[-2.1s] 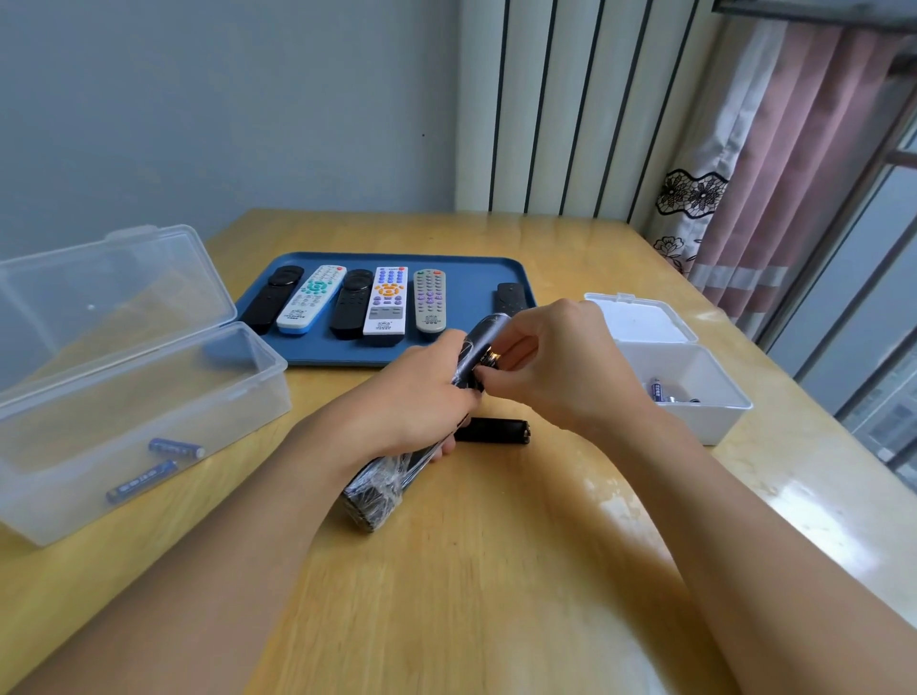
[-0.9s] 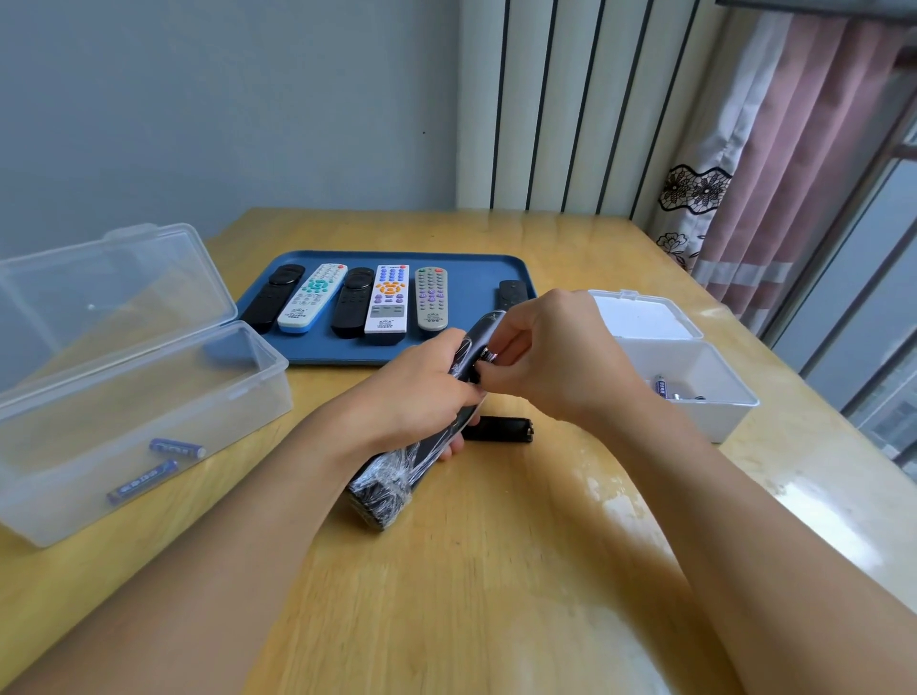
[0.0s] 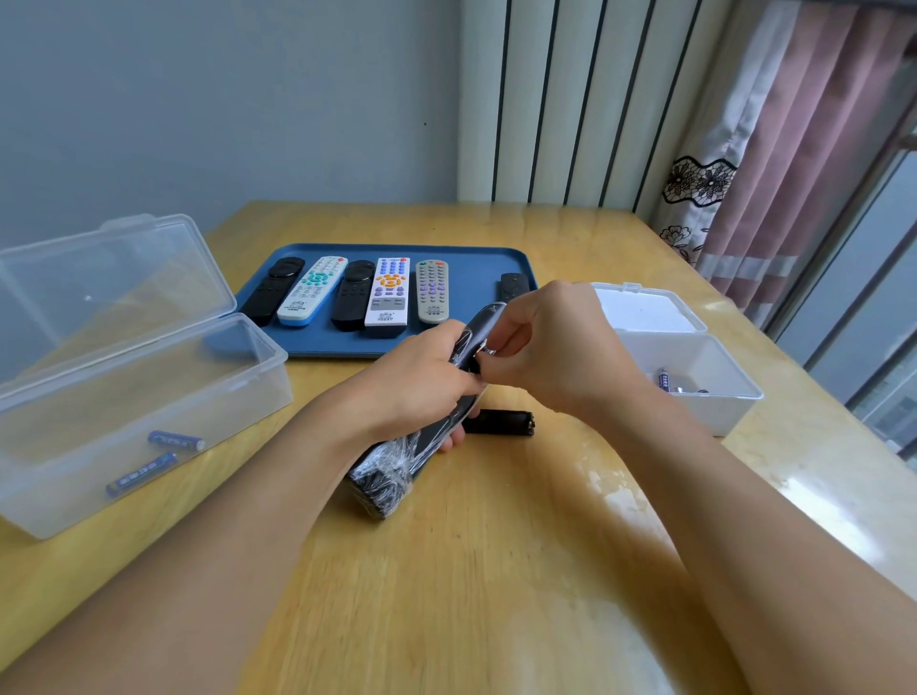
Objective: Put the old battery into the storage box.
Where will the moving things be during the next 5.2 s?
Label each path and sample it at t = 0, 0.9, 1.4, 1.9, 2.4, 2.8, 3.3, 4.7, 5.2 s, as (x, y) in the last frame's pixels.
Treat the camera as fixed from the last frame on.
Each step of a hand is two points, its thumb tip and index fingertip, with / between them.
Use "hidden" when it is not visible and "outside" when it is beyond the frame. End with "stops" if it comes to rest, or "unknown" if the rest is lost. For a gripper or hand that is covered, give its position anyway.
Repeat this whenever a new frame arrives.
long black remote in plastic wrap: (427, 423) (431, 420) (435, 412) (416, 404) (396, 388) (416, 381) (423, 380) (24, 377) (94, 422)
black and gold battery: hidden (484, 338) (491, 326) (349, 287) (197, 394) stops
black and gold battery: hidden hidden hidden hidden (388, 315) (438, 307) (454, 302) (208, 369) hidden
left hand: (482, 376)/(481, 366) (475, 360)/(482, 355) (473, 358)/(478, 345) (409, 320)/(439, 345) (386, 320)/(415, 339) (420, 310)/(444, 316) (440, 303)/(460, 300) (27, 268)/(75, 274) (132, 333)/(140, 323)
right hand: (488, 359)/(495, 358) (480, 348)/(486, 335) (500, 328)/(497, 326) (342, 286)/(339, 296) (346, 248)/(342, 257) (455, 306)/(454, 299) (470, 294)/(462, 295) (221, 334)/(221, 334) (249, 317)/(276, 360)

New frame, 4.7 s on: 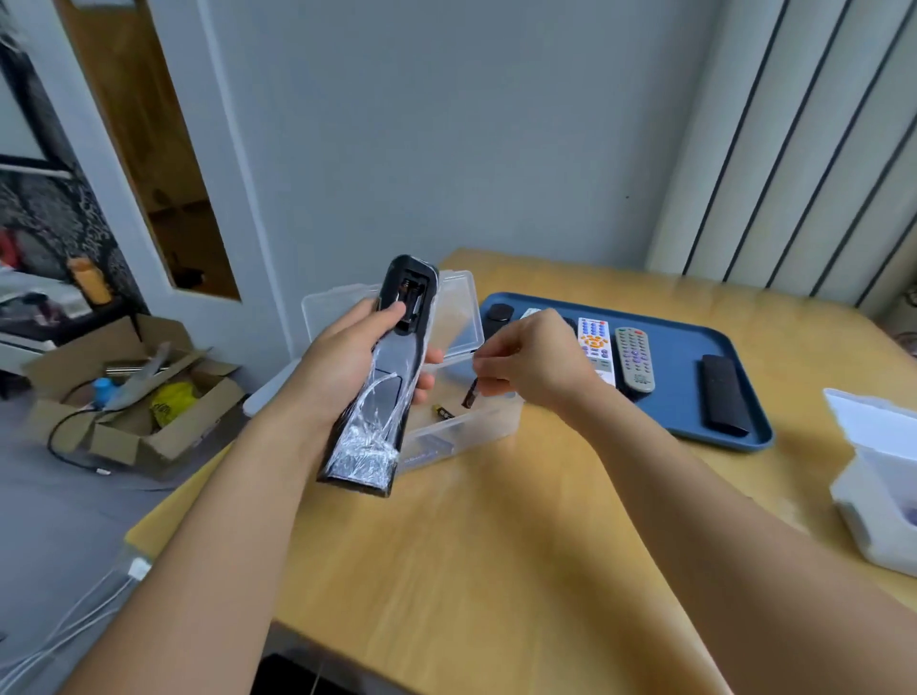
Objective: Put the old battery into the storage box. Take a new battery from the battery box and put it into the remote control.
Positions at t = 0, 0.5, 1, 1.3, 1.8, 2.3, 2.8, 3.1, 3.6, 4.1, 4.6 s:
long black remote in plastic wrap: (384, 375) (410, 416) (500, 413) (515, 409) (673, 421) (744, 460) (754, 474) (734, 462) (743, 470) stops
blue battery: hidden hidden hidden hidden hidden hidden hidden (818, 402) (785, 390) (777, 392) (766, 396)
blue battery: hidden hidden hidden hidden hidden hidden hidden (831, 411) (792, 405) hidden hidden
clear plastic storage box with hinged lid: (430, 387) (387, 382) stops
left hand: (407, 306)/(424, 312) (447, 359)/(448, 352) (526, 372)/(526, 352) (541, 368)/(543, 351) (693, 368)/(692, 377) (779, 400)/(783, 418) (788, 412)/(794, 428) (730, 385)/(781, 428) (754, 389)/(787, 421) (776, 398)/(782, 421) (772, 403)/(783, 423)
right hand: (482, 367)/(482, 367) (497, 356)/(506, 394) (560, 396)/(579, 412) (576, 395)/(600, 412) (828, 418)/(849, 428) (880, 515)/(864, 509) (899, 504)/(890, 497) (844, 399)/(827, 390) (812, 391)/(807, 376) (778, 412)/(770, 402) (815, 393)/(819, 380)

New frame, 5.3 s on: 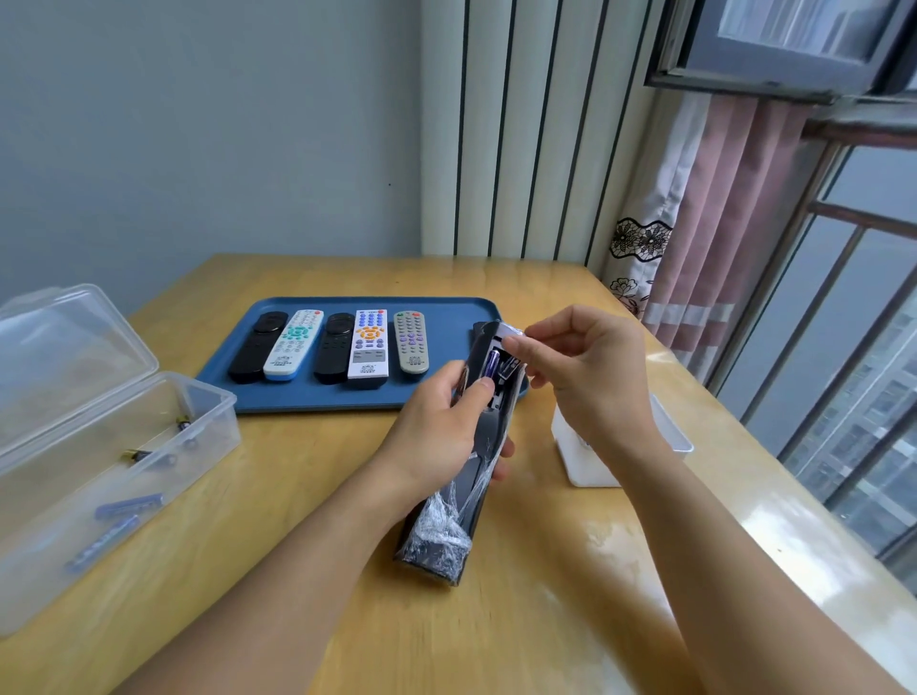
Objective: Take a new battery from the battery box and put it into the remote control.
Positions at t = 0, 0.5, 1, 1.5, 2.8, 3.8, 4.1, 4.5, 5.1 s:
long black remote in plastic wrap: (470, 451) (477, 452) (484, 444) (470, 449) (412, 453) (424, 456) (435, 449) stops
long black battery cover: hidden hidden hidden hidden (434, 369) (452, 364) (454, 360) stops
left hand: (490, 376)/(504, 386) (491, 364)/(514, 383) (491, 370)/(509, 374) (477, 379)/(495, 381) (440, 380)/(435, 393) (468, 385)/(466, 374) stops
right hand: (504, 340)/(529, 345) (503, 339)/(524, 339) (501, 339)/(507, 334) (485, 350)/(484, 354) (443, 366)/(442, 390) (451, 351)/(468, 383) (456, 346)/(477, 382) (461, 359)/(469, 382) (463, 357)/(483, 382)

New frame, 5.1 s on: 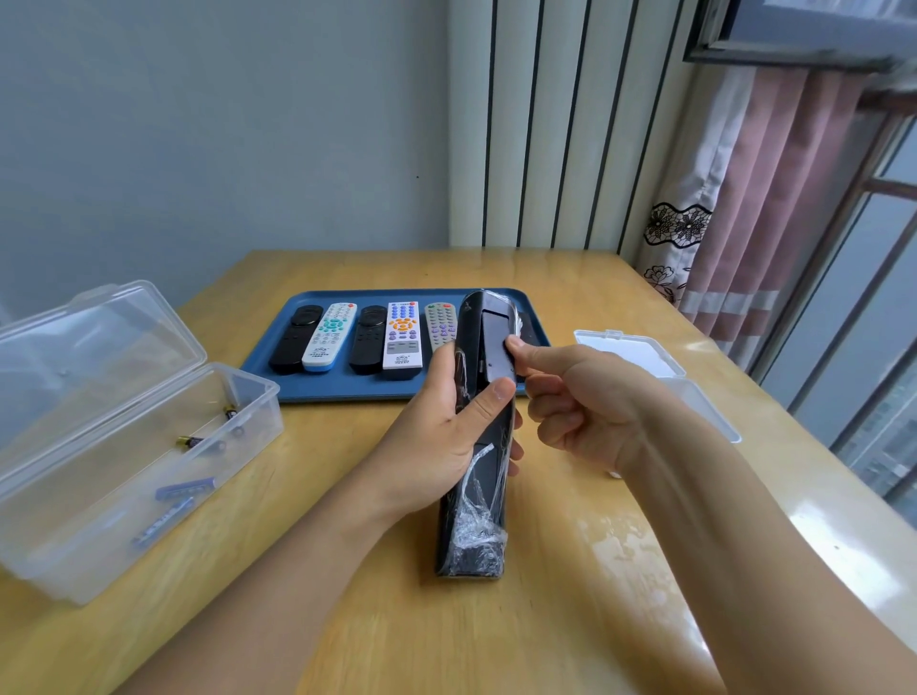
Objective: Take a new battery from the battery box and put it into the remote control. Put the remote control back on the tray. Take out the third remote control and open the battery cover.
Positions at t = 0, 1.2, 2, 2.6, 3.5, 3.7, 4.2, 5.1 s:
long black remote in plastic wrap: (481, 434) (514, 232) (452, 330) (458, 336) stops
grey remote with dark back: (441, 325) (441, 325) (441, 325) (441, 325) (443, 303) (461, 298) (439, 407) (420, 397)
short black battery cover with label: hidden hidden hidden hidden hidden (481, 283) (457, 366) (450, 402)
left hand: (510, 379)/(500, 356) (422, 337)/(411, 313) (413, 374)/(419, 359) (410, 371)/(414, 356) (408, 365)/(407, 354) (347, 311)/(388, 330) (434, 377)/(464, 410) (436, 370)/(449, 377)
right hand: (499, 346)/(521, 370) (546, 260)/(562, 242) (473, 378)/(479, 346) (536, 368)/(491, 348) (457, 304)/(476, 316) (509, 256)/(505, 284) (446, 400)/(472, 327) (451, 392)/(458, 396)

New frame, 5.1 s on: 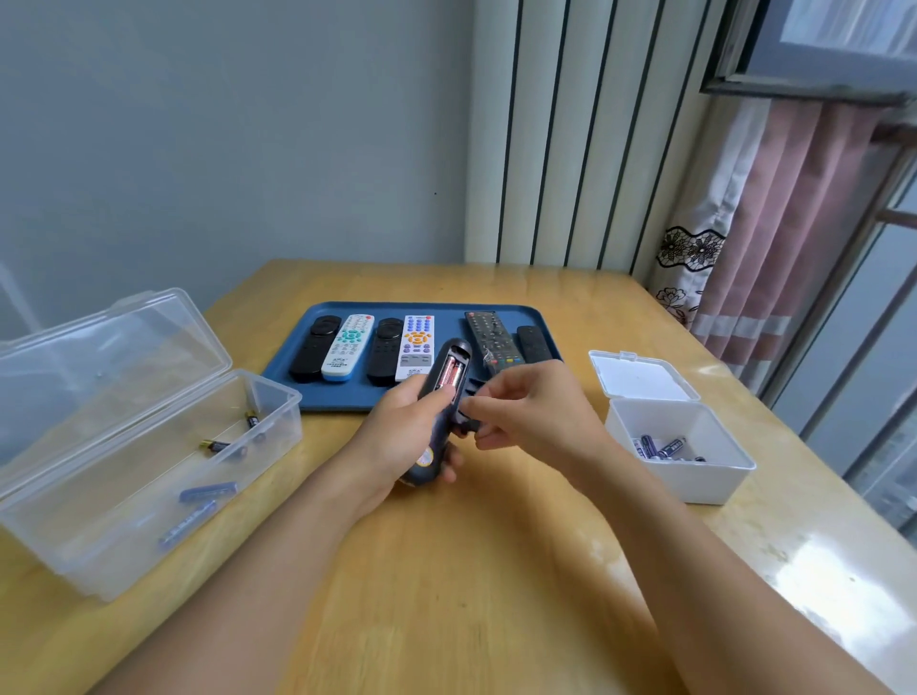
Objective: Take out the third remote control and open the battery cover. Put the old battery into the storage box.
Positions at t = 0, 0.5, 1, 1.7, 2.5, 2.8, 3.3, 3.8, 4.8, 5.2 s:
grey remote with dark back: (437, 411) (443, 423) (452, 427) (386, 421) (365, 424) (383, 428) (388, 430) (325, 417) (464, 403) (531, 420)
short black battery cover with label: (467, 418) (472, 462) stops
red battery: (447, 374) (454, 379) (467, 393) (392, 356) (246, 433) stops
red battery: (456, 377) (463, 384) (474, 398) (387, 387) (380, 388) (400, 396) (400, 409) (349, 372) (167, 476) (167, 476)
left hand: (453, 386)/(465, 393) (442, 378)/(469, 409) (445, 397)/(469, 414) (375, 389)/(401, 400) (355, 392)/(393, 403) (380, 397)/(411, 397) (383, 400)/(419, 386) (308, 386)/(355, 381) (486, 390)/(484, 394) (556, 408)/(554, 408)
right hand: (468, 408)/(475, 412) (475, 377)/(479, 373) (480, 371)/(478, 378) (385, 332)/(395, 344) (397, 408)/(407, 389) (401, 420)/(404, 409) (403, 423)/(410, 418) (352, 398)/(347, 388) (578, 351)/(583, 368) (637, 448)/(660, 443)

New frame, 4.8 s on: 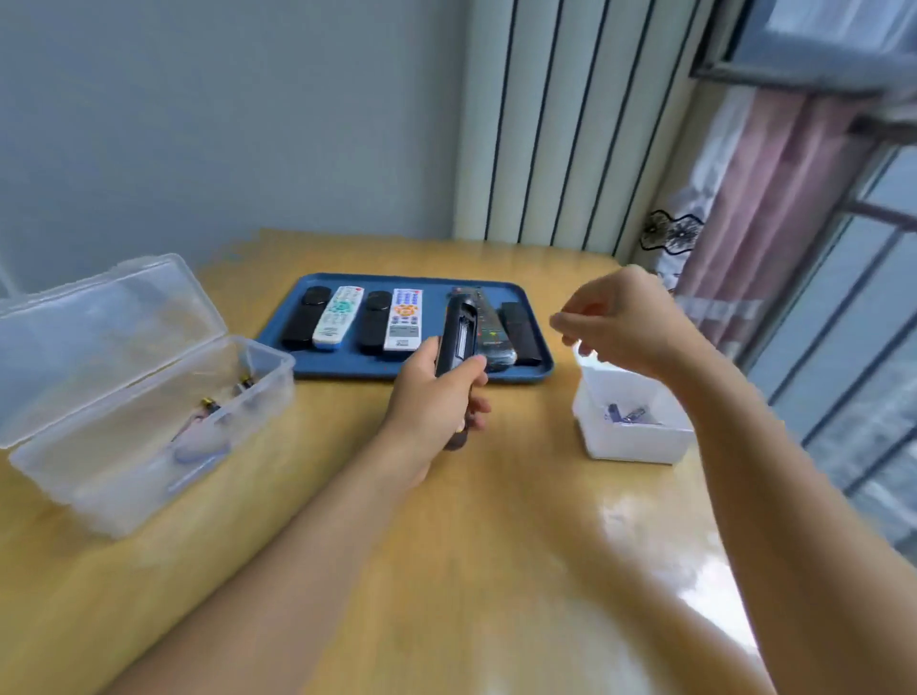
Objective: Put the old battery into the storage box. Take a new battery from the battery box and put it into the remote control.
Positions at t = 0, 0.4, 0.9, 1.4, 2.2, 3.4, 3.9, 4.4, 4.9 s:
grey remote with dark back: (457, 368) (517, 386) (522, 392) (523, 392) (519, 383) (454, 379) (446, 389) (446, 385) (455, 378)
blue battery: hidden hidden hidden hidden (606, 353) (467, 331) (453, 348) (448, 343) (456, 345)
blue battery: hidden hidden hidden hidden (622, 360) (487, 342) (488, 344) (489, 347) (480, 355)
left hand: (478, 357)/(475, 361) (541, 376)/(539, 376) (540, 377)/(545, 378) (541, 374)/(547, 374) (527, 362)/(537, 371) (466, 343)/(480, 354) (448, 352)/(463, 368) (446, 347)/(464, 361) (472, 359)/(471, 361)
right hand: (564, 324)/(567, 340) (613, 414)/(634, 411) (618, 404)/(630, 402) (614, 410)/(617, 402) (603, 341)/(598, 354) (467, 337)/(473, 335) (469, 349)/(455, 347) (501, 325)/(484, 325) (485, 334)/(499, 343)

